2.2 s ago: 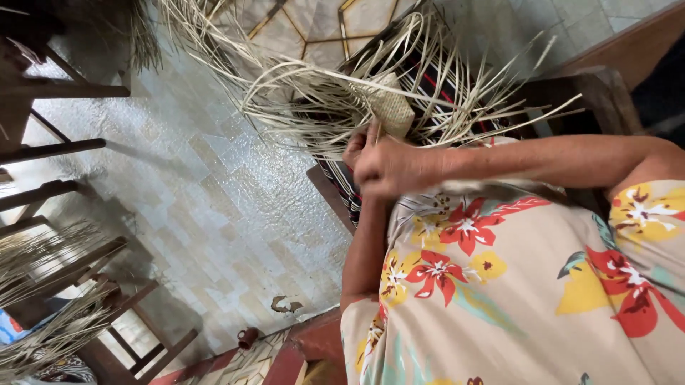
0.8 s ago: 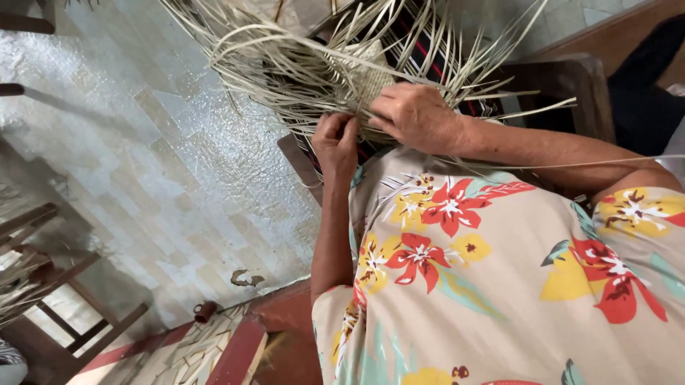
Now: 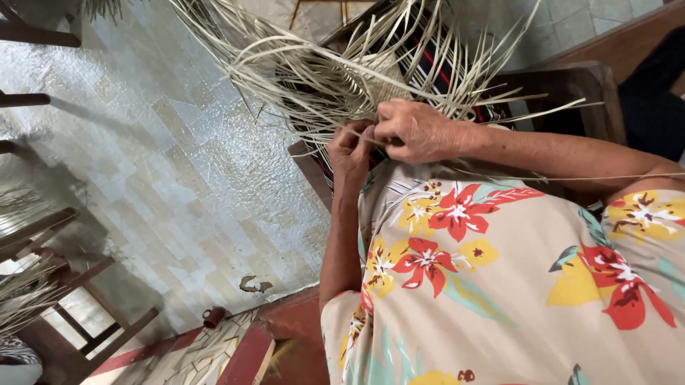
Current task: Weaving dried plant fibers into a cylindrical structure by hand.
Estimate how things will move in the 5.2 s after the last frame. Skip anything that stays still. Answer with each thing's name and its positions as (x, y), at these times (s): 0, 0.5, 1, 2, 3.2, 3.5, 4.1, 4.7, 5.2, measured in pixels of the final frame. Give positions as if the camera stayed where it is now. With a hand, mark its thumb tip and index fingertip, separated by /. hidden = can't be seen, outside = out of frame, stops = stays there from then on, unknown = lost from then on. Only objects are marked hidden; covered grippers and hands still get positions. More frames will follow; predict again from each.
left hand: (370, 124)/(373, 123) (376, 125)/(379, 132) (380, 123)/(379, 125) (377, 122)/(381, 132) (372, 120)/(368, 144) (378, 121)/(375, 138) (375, 117)/(373, 140) (377, 114)/(381, 128) (380, 115)/(371, 143)
right hand: (389, 150)/(391, 146) (401, 129)/(404, 130) (393, 128)/(391, 138) (397, 133)/(395, 130) (389, 140)/(413, 140) (396, 133)/(410, 137) (388, 113)/(386, 111) (387, 115)/(385, 117) (463, 65)/(474, 19)

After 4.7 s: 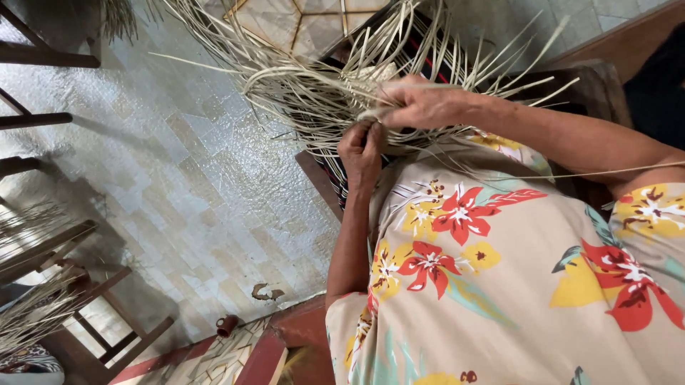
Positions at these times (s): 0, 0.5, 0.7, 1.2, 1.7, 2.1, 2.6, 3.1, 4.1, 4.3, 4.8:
partly woven straw cylinder with loose fiber ends: (371, 90) (381, 96) (384, 93) (382, 95) (384, 98) (371, 98) (376, 120) (377, 103) (367, 94) (360, 85) (361, 80)
left hand: (375, 120)/(379, 134) (379, 122)/(371, 148) (377, 123)/(377, 132) (380, 124)/(379, 134) (286, 113)/(272, 117) (374, 133)/(370, 135) (380, 160)/(374, 161) (376, 140)/(364, 160) (373, 128)/(361, 146) (361, 117)/(363, 135) (372, 108)/(372, 116)
right hand: (385, 121)/(384, 123) (455, 71)/(464, 26) (449, 184)/(444, 173) (410, 150)/(413, 144) (410, 145)/(413, 146) (396, 137)/(405, 136) (369, 99)/(360, 91) (390, 87)/(387, 76) (349, 11)/(372, 1) (372, 119)/(367, 108) (370, 112)/(360, 108)

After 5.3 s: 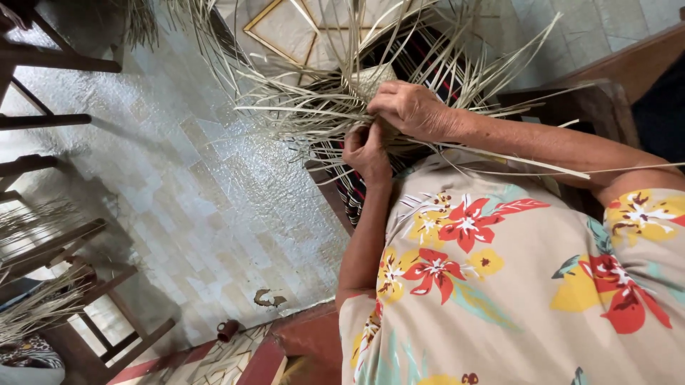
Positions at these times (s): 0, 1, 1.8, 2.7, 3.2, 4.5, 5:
left hand: (377, 117)/(372, 123) (352, 118)/(364, 126) (358, 127)/(363, 127) (366, 141)/(370, 144) (367, 137)/(371, 136) (375, 139)/(376, 135) (374, 136)/(377, 137)
right hand: (378, 111)/(369, 113) (378, 260)/(356, 269) (393, 107)/(395, 95) (360, 142)/(361, 137) (368, 143)/(369, 140) (392, 140)/(388, 142) (370, 130)/(357, 134)

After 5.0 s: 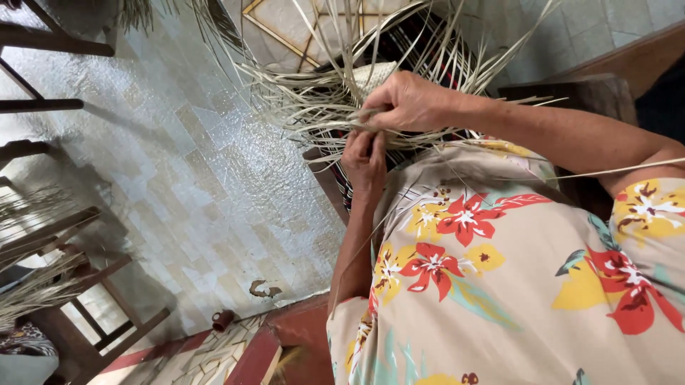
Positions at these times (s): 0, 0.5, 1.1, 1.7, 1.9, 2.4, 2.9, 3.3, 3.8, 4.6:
partly woven straw cylinder with loose fiber ends: (372, 81) (381, 87) (381, 86) (382, 86) (383, 86) (382, 90) (371, 83) (373, 84) (380, 85) (388, 88)
left hand: (377, 128)/(381, 129) (377, 130)/(384, 140) (385, 127)/(385, 136) (377, 126)/(382, 140) (381, 129)/(383, 143) (382, 123)/(383, 137) (381, 126)/(381, 138) (376, 123)/(378, 124) (379, 115)/(382, 126) (378, 114)/(381, 118)
right hand: (374, 122)/(360, 125) (387, 150)/(371, 135) (399, 130)/(390, 136) (399, 143)/(395, 136) (391, 140)/(383, 133) (399, 129)/(398, 129) (374, 117)/(371, 123) (381, 123)/(372, 118) (395, 148)/(377, 128) (409, 158)/(413, 102)

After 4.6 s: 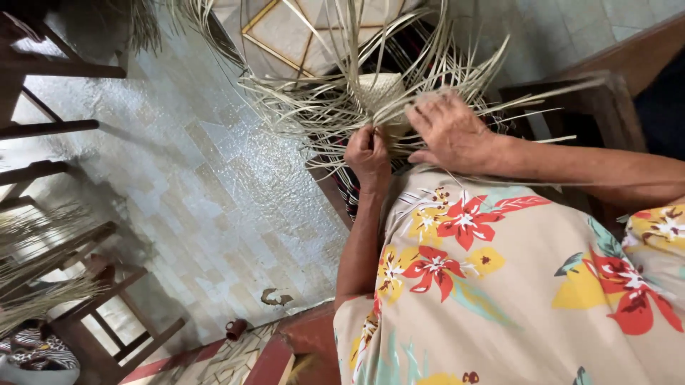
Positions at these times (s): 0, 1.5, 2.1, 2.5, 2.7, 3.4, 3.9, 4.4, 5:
left hand: (374, 124)/(377, 128) (377, 305)/(402, 304) (430, 328)/(465, 332) (380, 178)/(374, 167) (378, 149)/(360, 135) (379, 121)/(375, 137) (371, 116)/(377, 138) (355, 136)/(356, 133) (359, 133)/(360, 133)
right hand: (406, 165)/(406, 112) (408, 138)/(422, 135) (408, 136)/(423, 134) (409, 143)/(422, 140) (410, 143)/(423, 140) (379, 124)/(372, 117) (370, 133)/(378, 133) (371, 205)/(366, 196) (385, 112)/(390, 89)

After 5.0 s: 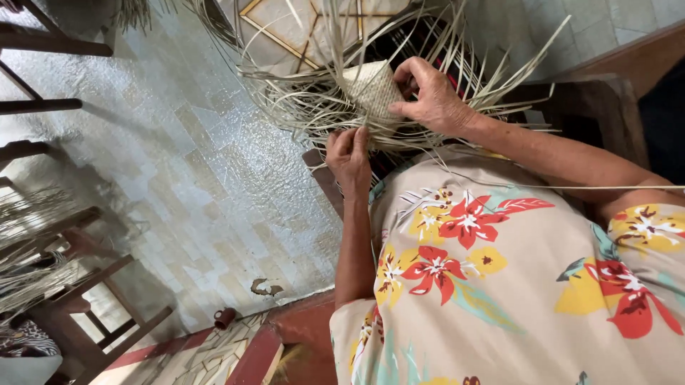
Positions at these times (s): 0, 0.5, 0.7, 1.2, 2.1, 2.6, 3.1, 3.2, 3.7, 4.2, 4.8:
left hand: (363, 128)/(364, 127) (371, 141)/(370, 149) (370, 139)/(372, 141) (369, 133)/(371, 132) (374, 135)/(377, 137) (382, 134)/(383, 135) (377, 136)/(378, 134) (378, 134)/(381, 133) (376, 133)/(379, 150) (380, 133)/(384, 141) (386, 134)/(387, 139)
right hand: (391, 107)/(398, 83) (390, 114)/(393, 81) (375, 129)/(379, 128) (359, 133)/(365, 129) (395, 130)/(396, 133) (392, 144)/(394, 139) (377, 128)/(365, 140) (374, 129)/(365, 135) (392, 157)/(390, 150) (402, 136)/(409, 138) (382, 130)/(381, 131)

